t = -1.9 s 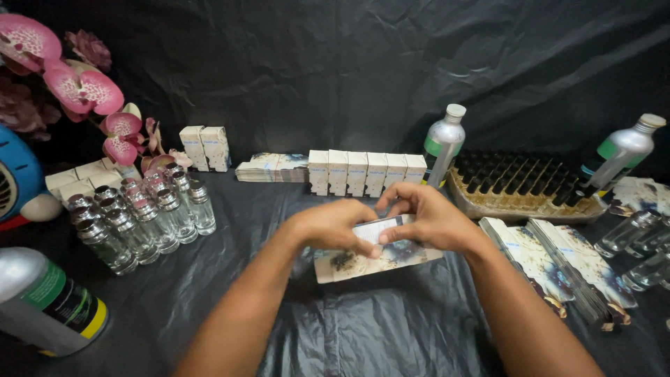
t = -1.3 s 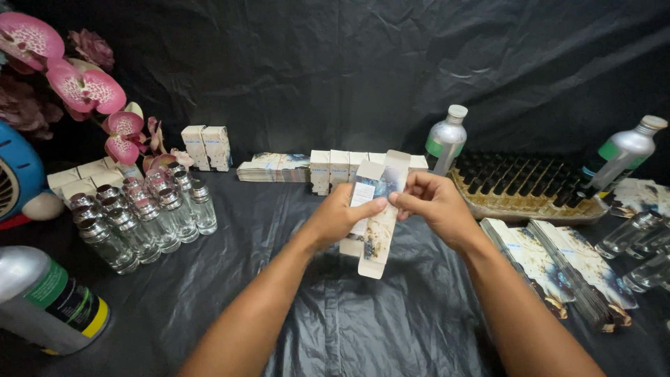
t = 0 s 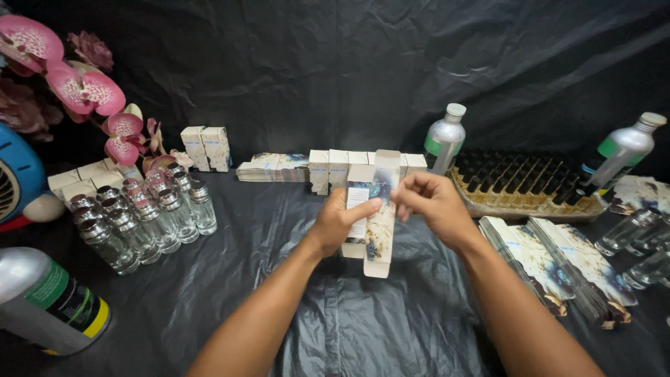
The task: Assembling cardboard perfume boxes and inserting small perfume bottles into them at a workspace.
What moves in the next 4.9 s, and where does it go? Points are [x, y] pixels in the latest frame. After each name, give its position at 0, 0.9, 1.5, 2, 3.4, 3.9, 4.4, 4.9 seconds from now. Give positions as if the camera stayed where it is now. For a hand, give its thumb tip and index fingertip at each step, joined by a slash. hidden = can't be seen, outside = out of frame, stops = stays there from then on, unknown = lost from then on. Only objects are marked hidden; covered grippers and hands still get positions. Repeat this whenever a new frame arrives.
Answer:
cream and blue printed perfume box: [372, 213] [362, 203] [364, 207] [369, 207] [379, 214] stops
left hand: [384, 204]/[378, 209] [373, 192]/[369, 200] [374, 199]/[369, 203] [379, 199]/[374, 185] [385, 225]/[372, 185] [382, 225]/[367, 182] stops
right hand: [392, 193]/[392, 194] [375, 231]/[381, 230] [377, 219]/[381, 217] [384, 205]/[381, 203] [372, 165]/[372, 163] [381, 171]/[377, 163] stops

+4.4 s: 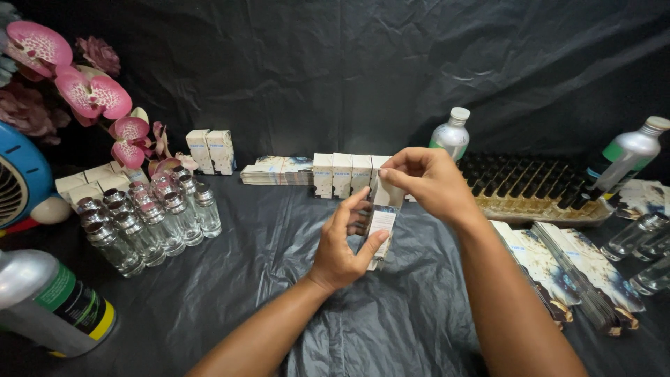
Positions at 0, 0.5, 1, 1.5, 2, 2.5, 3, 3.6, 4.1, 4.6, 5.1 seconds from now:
left hand: [384, 233]/[365, 189] [384, 231]/[366, 190] [385, 232]/[366, 189] [384, 233]/[366, 190] [385, 233]/[366, 191] [386, 233]/[366, 190] [386, 232]/[366, 191] [385, 232]/[364, 188] [381, 229]/[361, 187] [386, 230]/[370, 183] [381, 227]/[377, 198]
right hand: [382, 175]/[378, 170] [381, 176]/[378, 170] [383, 176]/[379, 171] [389, 176]/[378, 171] [391, 175]/[380, 171] [387, 178]/[380, 172] [386, 177]/[377, 171] [382, 168]/[380, 167] [396, 173]/[385, 156] [380, 197]/[375, 167] [383, 196]/[380, 175]

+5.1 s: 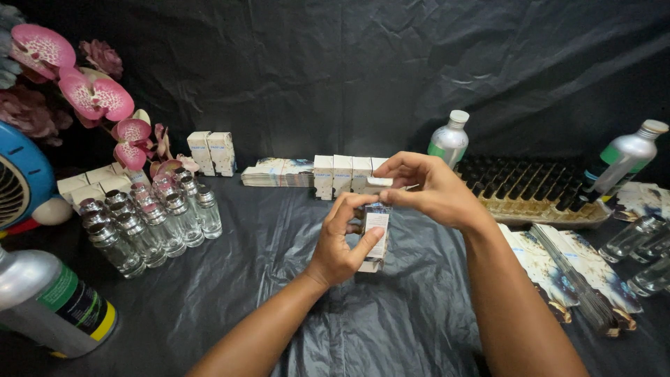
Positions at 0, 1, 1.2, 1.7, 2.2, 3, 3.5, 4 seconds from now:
cream and blue printed perfume box: [375, 228] [371, 229] [368, 221] [379, 214] [441, 235] [503, 236] [484, 238] [396, 232]
small perfume bottle with black cap: hidden hidden hidden hidden hidden [576, 208] [571, 191] [418, 185]
left hand: [380, 228]/[376, 199] [378, 222]/[369, 188] [370, 210]/[356, 186] [365, 237]/[360, 195] [445, 256]/[433, 230] [510, 254]/[496, 225] [490, 255]/[476, 227] [402, 246]/[392, 218]
right hand: [382, 197]/[378, 176] [374, 202]/[376, 197] [381, 228]/[376, 184] [390, 220]/[388, 160] [460, 174]/[458, 173] [581, 210]/[573, 202] [581, 179]/[581, 173] [435, 172]/[433, 162]

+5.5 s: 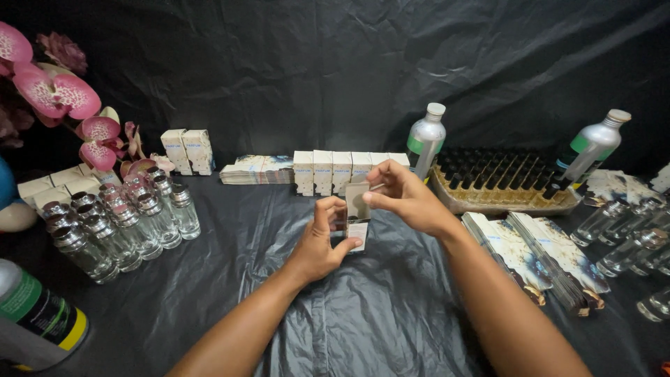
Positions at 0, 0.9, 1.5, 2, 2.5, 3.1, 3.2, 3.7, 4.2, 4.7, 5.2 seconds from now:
left hand: [362, 242]/[345, 205] [361, 242]/[355, 204] [364, 241]/[370, 209] stops
right hand: [365, 198]/[368, 177] [360, 211]/[363, 182] [354, 179]/[350, 186] [355, 187]/[354, 187] stops

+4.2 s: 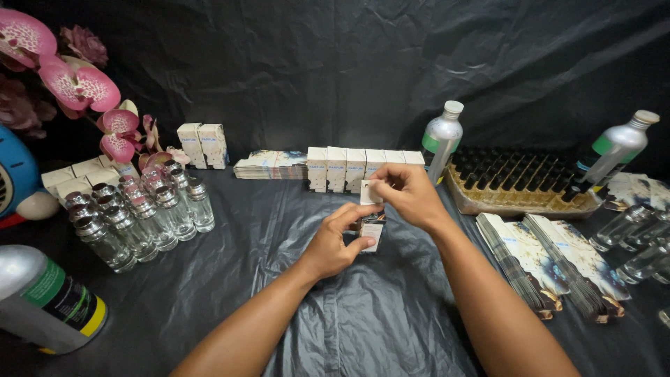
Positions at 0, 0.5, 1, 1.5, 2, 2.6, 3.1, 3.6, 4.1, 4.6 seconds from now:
cream and blue printed perfume box: [371, 228] [371, 229] [372, 229] [371, 229] [371, 229] [365, 225] [365, 225] [363, 221] [339, 197] [287, 167]
left hand: [377, 239]/[382, 207] [378, 240]/[383, 207] [378, 240]/[383, 207] [378, 239]/[383, 207] [378, 239]/[384, 207] [369, 233]/[353, 203] [370, 232]/[352, 205] [381, 246]/[349, 203] [349, 205]/[336, 177] [296, 173]/[290, 147]
right hand: [372, 183]/[368, 182] [371, 183]/[368, 183] [372, 184]/[367, 182] [379, 185]/[368, 181] [378, 185]/[368, 179] [370, 207]/[367, 199] [368, 217]/[369, 209] [366, 229]/[371, 203] [371, 189]/[374, 190] [386, 188]/[378, 150]

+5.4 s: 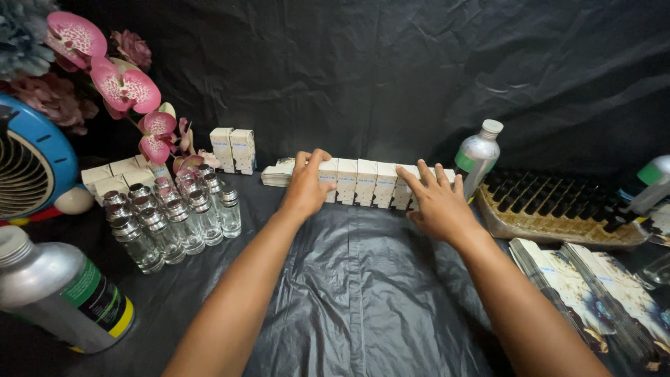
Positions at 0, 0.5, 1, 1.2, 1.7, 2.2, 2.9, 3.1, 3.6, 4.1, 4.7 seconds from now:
cream and blue printed perfume box: [328, 180] [348, 177] stops
cream and blue printed perfume box: [568, 291] [568, 291] [568, 291] [568, 291] [568, 291] [574, 291] [583, 279] [597, 261] [520, 238] [415, 219] [396, 217]
left hand: [333, 188]/[328, 161] [362, 198]/[353, 162] [366, 203]/[365, 167] [367, 200]/[367, 166] [443, 217]/[442, 213] [548, 290]/[546, 290] [568, 280]/[572, 268] [615, 272]/[562, 236] [554, 257]/[517, 208] [433, 208]/[419, 204] [418, 204]/[410, 202]
right hand: [410, 216]/[401, 167] [402, 219]/[390, 169] [405, 220]/[391, 168] [407, 219]/[390, 169] [469, 224]/[474, 218] [568, 288]/[595, 286] [585, 268]/[597, 265] [592, 248]/[594, 229] [530, 229]/[526, 205] [437, 197]/[445, 195] [407, 223]/[414, 219]

